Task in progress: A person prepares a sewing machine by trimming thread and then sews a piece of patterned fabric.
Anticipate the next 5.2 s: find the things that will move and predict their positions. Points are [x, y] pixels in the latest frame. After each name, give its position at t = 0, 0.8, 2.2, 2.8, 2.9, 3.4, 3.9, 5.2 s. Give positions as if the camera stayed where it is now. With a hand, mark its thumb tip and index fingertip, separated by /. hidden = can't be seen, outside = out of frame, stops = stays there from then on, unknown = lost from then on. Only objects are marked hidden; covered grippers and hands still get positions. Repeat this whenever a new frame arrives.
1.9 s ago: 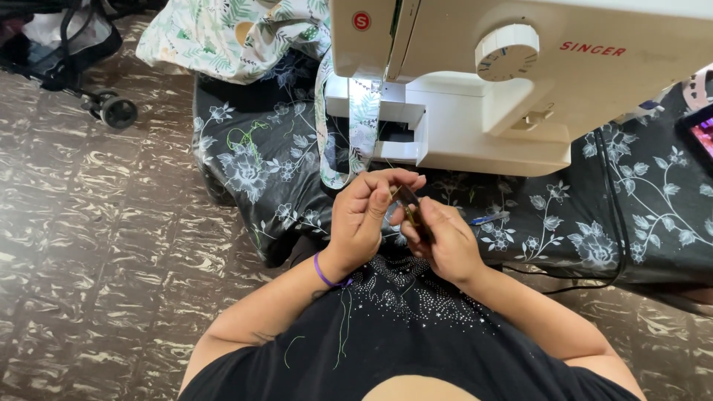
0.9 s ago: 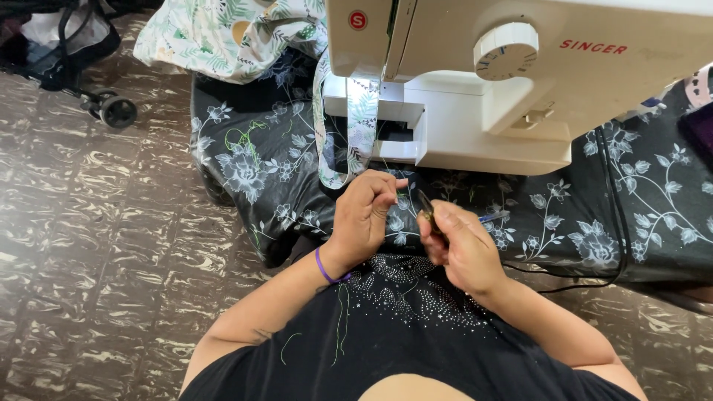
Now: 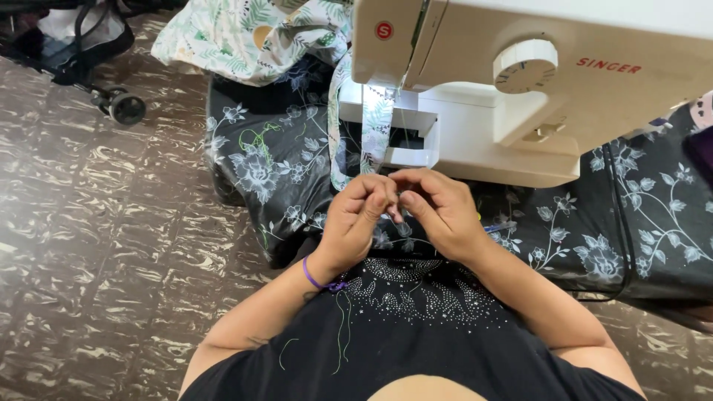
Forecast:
green sewing thread: [396, 195] [385, 180] hidden hidden hidden hidden hidden hidden
left hand: [381, 190]/[388, 205] [377, 193]/[366, 171] [378, 82]/[374, 76] [375, 82]/[372, 77] [374, 82]/[372, 79] [370, 82]/[368, 81] [374, 79]/[370, 79] [379, 78]/[372, 75]
right hand: [403, 192]/[391, 181] [397, 185]/[394, 182] [399, 94]/[404, 103] [402, 87]/[401, 101] [400, 85]/[400, 98] [403, 91]/[404, 102] [400, 89]/[402, 102] [403, 93]/[403, 108]

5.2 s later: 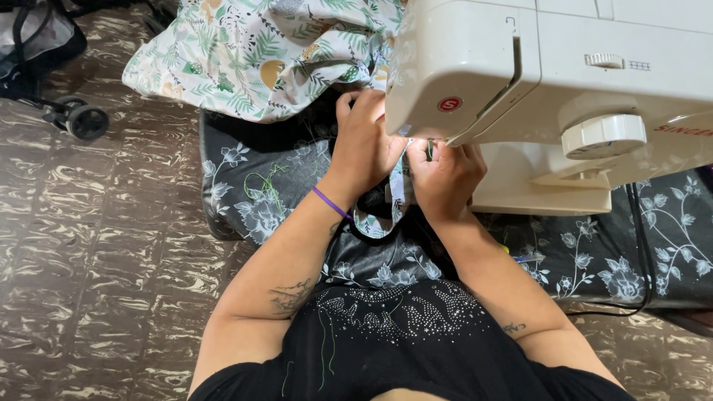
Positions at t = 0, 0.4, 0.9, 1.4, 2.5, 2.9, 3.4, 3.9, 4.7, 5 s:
left hand: [410, 124]/[401, 120] [410, 134]/[394, 127] [414, 136]/[398, 131] [408, 136]/[383, 141] [398, 127]/[383, 142] [400, 123]/[386, 141] [403, 122]/[391, 132] [411, 119]/[400, 123] stops
right hand: [434, 138]/[437, 156] [425, 141]/[427, 152] [413, 143]/[418, 147] [417, 146]/[415, 146] [433, 139]/[435, 152] [433, 139]/[436, 152] [431, 137]/[437, 152] [429, 138]/[436, 150] [428, 132]/[435, 156] [432, 138]/[438, 165]

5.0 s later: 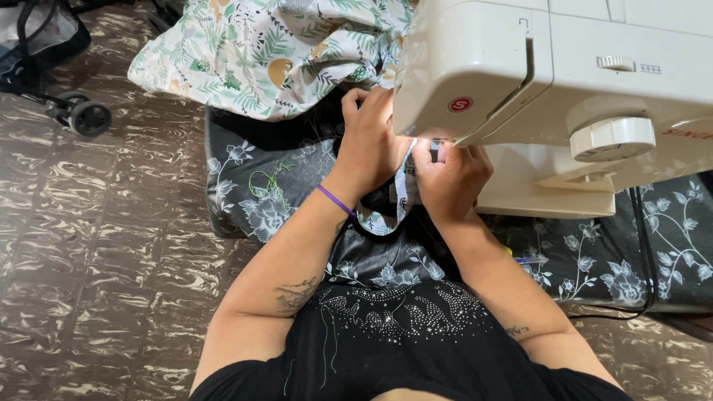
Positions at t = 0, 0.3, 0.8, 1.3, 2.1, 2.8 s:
leaf-patterned fabric strap: [403, 189] [403, 189] [403, 189] [427, 192] [433, 206] [422, 188]
left hand: [414, 117]/[406, 117] [392, 116]/[393, 111] [336, 90]/[345, 85] [376, 145]/[372, 133] [406, 194]/[396, 198] [388, 94]/[381, 113]
right hand: [437, 139]/[443, 165] [434, 142]/[440, 161] [431, 159]/[445, 154] [423, 179]/[432, 160] [418, 187]/[419, 160] [421, 187]/[434, 154]

